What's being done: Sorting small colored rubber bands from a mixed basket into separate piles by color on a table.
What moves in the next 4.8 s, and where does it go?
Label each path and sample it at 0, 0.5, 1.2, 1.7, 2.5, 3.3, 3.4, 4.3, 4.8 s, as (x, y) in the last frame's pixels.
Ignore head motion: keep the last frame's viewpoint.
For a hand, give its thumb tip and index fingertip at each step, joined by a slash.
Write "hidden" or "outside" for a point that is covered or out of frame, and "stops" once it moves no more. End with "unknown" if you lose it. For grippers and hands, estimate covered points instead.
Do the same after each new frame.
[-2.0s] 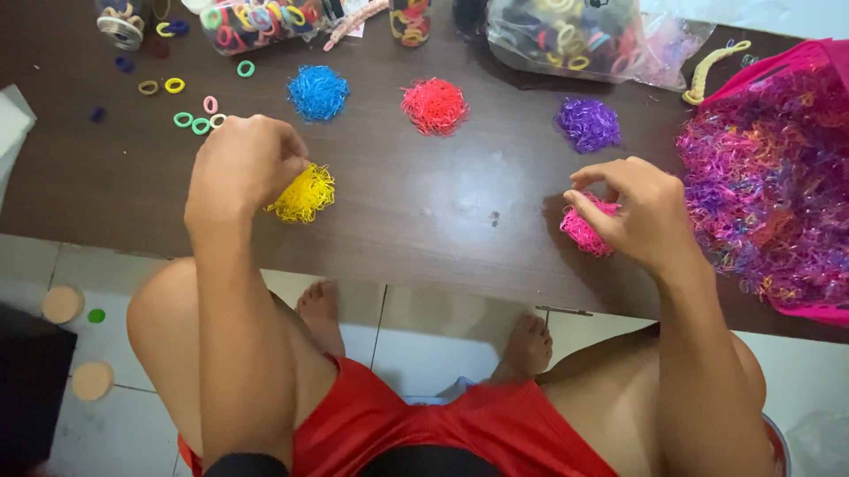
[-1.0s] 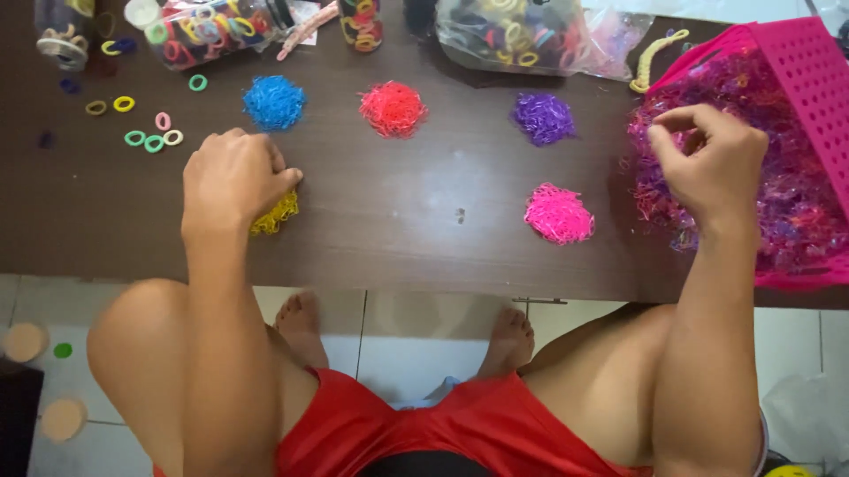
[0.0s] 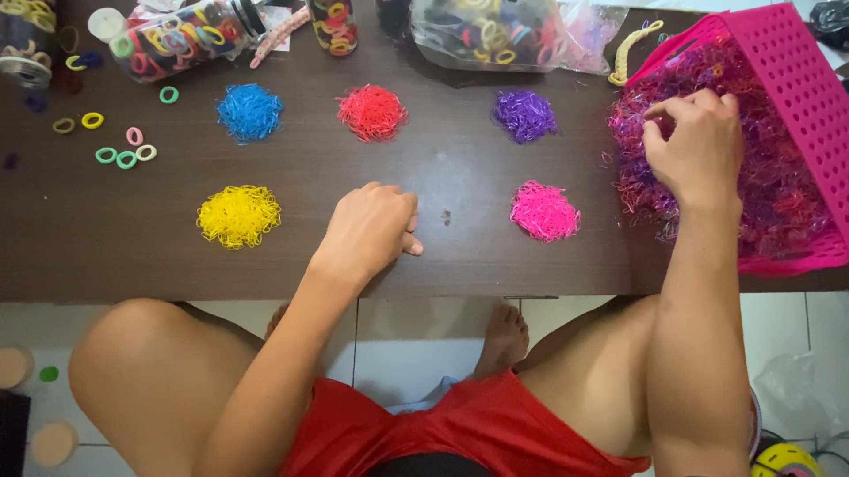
small blue rubber band: hidden (636, 116) (552, 150) (471, 200) (226, 110) hidden hidden hidden hidden
small red rubber band: hidden hidden hidden hidden hidden (614, 137) (608, 132) (448, 158) (347, 112)
left hand: (415, 247)/(399, 233) (417, 246)/(398, 233) (442, 224)/(438, 184) (462, 201)/(467, 194) (223, 112)/(213, 114) (380, 164)/(368, 139) (389, 167)/(377, 142) (441, 165)/(443, 159) (345, 115)/(342, 111)
right hand: (653, 122)/(651, 113) (641, 115)/(644, 112) (560, 153)/(560, 147) (474, 203)/(477, 190) (589, 128)/(586, 116) (623, 137)/(624, 135) (616, 135)/(614, 136) (492, 188)/(492, 175) (555, 145)/(560, 134)

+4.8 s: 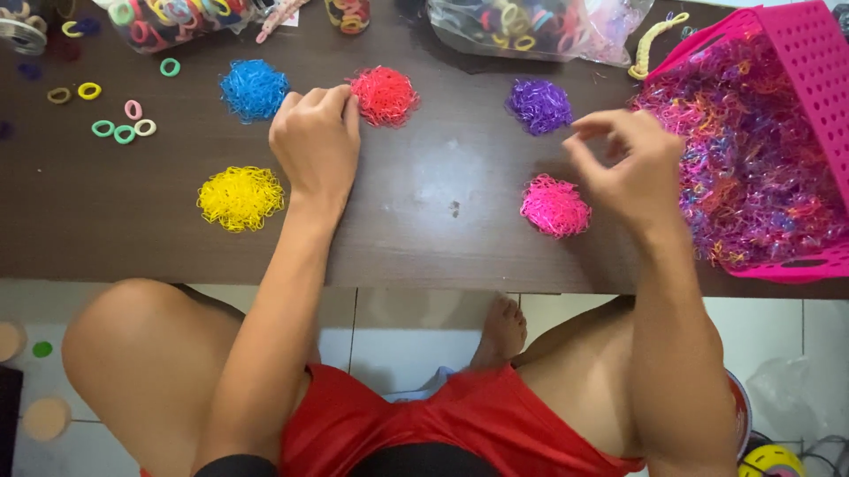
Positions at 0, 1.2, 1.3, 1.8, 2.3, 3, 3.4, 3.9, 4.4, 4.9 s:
small purple rubber band: hidden (618, 158) (611, 164) (584, 96) hidden hidden hidden hidden hidden hidden
small pink rubber band: hidden hidden hidden hidden hidden (593, 182) (566, 184) (539, 174) (521, 191) hidden
left hand: (353, 96)/(350, 92) (438, 154)/(437, 145) stops
right hand: (570, 138)/(576, 127) (624, 163)/(624, 161) (620, 162)/(624, 167) (590, 99)/(587, 101) (669, 128)/(661, 123) (597, 179)/(594, 183) (584, 186)/(565, 180) (550, 175)/(542, 166) (527, 193)/(524, 194) (680, 120)/(667, 117)

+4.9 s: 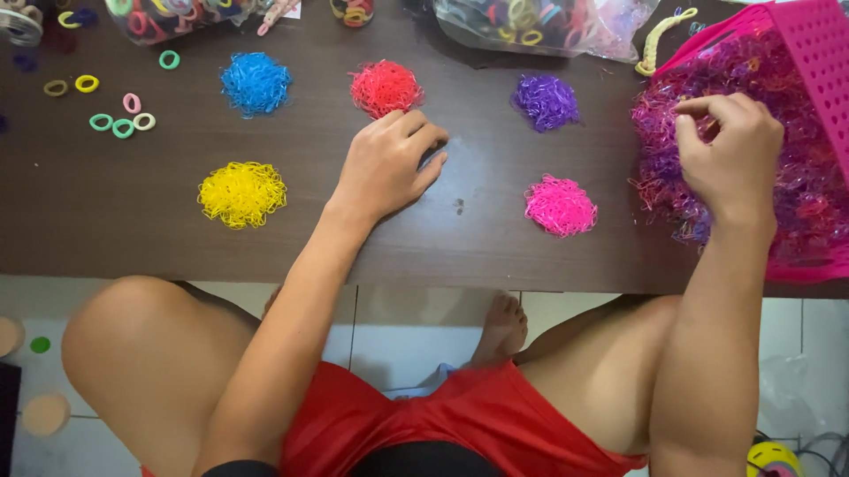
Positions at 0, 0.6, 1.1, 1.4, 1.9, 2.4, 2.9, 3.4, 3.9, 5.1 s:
small yellow rubber band: hidden (643, 182) (643, 179) (642, 162) (515, 188) (260, 155) hidden hidden hidden hidden
small blue rubber band: hidden hidden hidden hidden hidden hidden hidden hidden (650, 120) (465, 183)
left hand: (442, 149)/(440, 142) (442, 150)/(440, 140) (443, 150)/(441, 141) (444, 150)/(442, 141) (507, 191)/(506, 183) (255, 164)/(251, 156) (297, 163)/(266, 152) (391, 210)/(361, 192) (390, 210)/(361, 189) (460, 187)/(463, 178)
right hand: (689, 116)/(675, 113) (661, 187)/(645, 180) (659, 185)/(645, 181) (651, 163)/(643, 163) (519, 191)/(518, 189) (530, 172)/(530, 166) (684, 115)/(679, 108) (664, 121)/(663, 118) (656, 125)/(658, 115) (486, 198)/(486, 182)

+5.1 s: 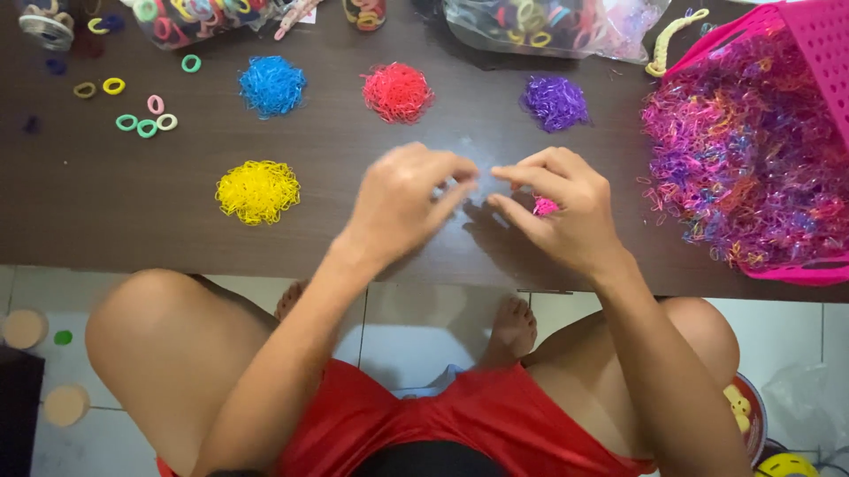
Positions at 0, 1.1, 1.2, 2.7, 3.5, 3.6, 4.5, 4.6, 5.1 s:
small red rubber band: hidden hidden hidden hidden hidden hidden (638, 117) (639, 116) (601, 122)
left hand: (470, 182)/(473, 174) (349, 132)/(333, 117) (398, 159)/(380, 135) (420, 183)/(411, 158) (421, 182)/(412, 158) (420, 183)/(412, 158) (420, 184)/(411, 157) (421, 183)/(412, 159) (442, 185)/(441, 159)
right hand: (496, 193)/(496, 177) (623, 123)/(623, 115) (665, 117)/(657, 105) (646, 96)/(656, 94) (649, 114)/(648, 110) (651, 119)/(654, 109) (642, 115)/(651, 105) (642, 113)/(650, 106) (612, 122)/(605, 120)

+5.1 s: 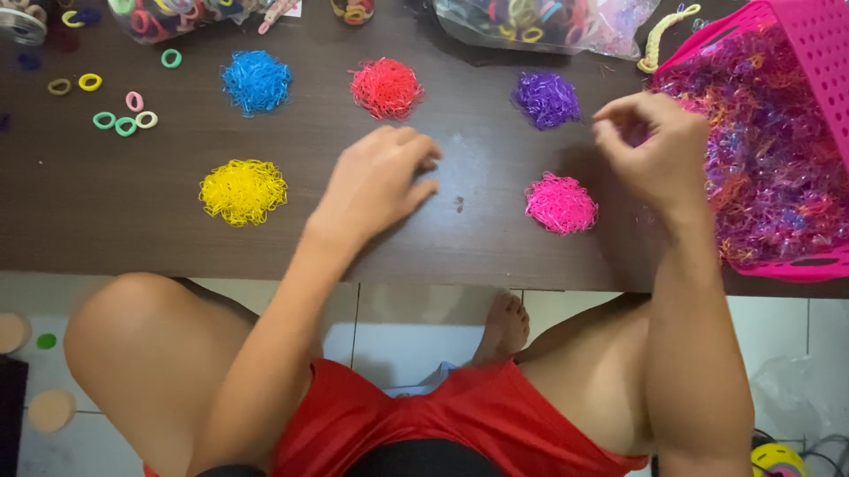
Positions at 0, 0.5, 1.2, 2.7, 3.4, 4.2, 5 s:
small red rubber band: (593, 122) (505, 171) (387, 85) hidden hidden hidden hidden
small purple rubber band: hidden hidden hidden hidden (623, 109) (587, 98) hidden
left hand: (434, 186)/(433, 160) (501, 174)/(499, 163) (384, 89)/(379, 94) (457, 161)/(451, 151) stops
right hand: (604, 122)/(597, 120) (510, 173)/(510, 157) (537, 154)/(539, 140) (657, 108)/(663, 95) (635, 94)/(643, 92) (591, 98)/(592, 95) (659, 166)/(652, 157)

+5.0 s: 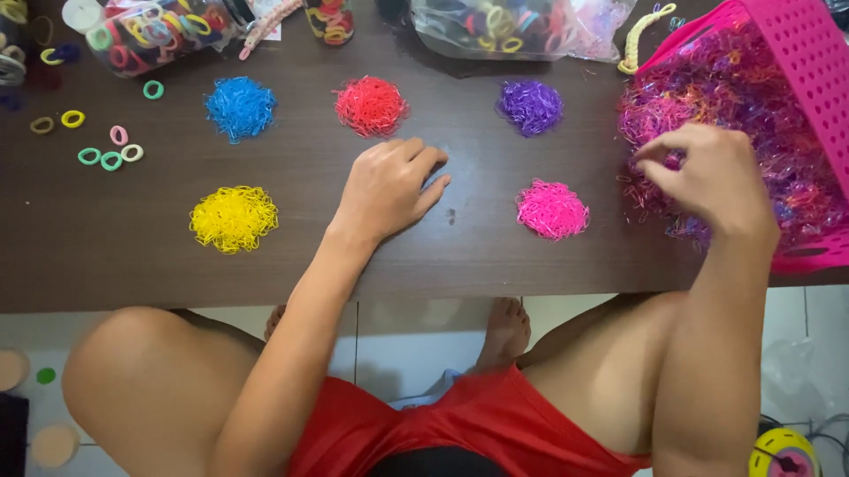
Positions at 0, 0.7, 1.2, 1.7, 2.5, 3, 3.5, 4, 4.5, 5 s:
small pink rubber band: (635, 162) (612, 183) (579, 181) (562, 186) hidden hidden hidden hidden hidden hidden
small thin rubber band: hidden hidden hidden hidden hidden hidden (624, 142) (619, 151) (609, 152) (496, 195)
left hand: (444, 174)/(438, 163) (445, 174)/(437, 163) (444, 172)/(437, 163) (444, 173)/(437, 164) (444, 174)/(436, 162) (445, 173)/(436, 163) (444, 174)/(436, 162) (445, 173)/(437, 162) (444, 173)/(437, 164) (495, 202)/(493, 185)
right hand: (644, 166)/(637, 157) (626, 184)/(622, 184) (589, 186)/(581, 179) (591, 178)/(566, 173) (631, 139)/(638, 134) (641, 132)/(640, 130) (627, 144)/(631, 136) (630, 153)/(622, 146) (615, 150)/(617, 151) (498, 196)/(499, 196)

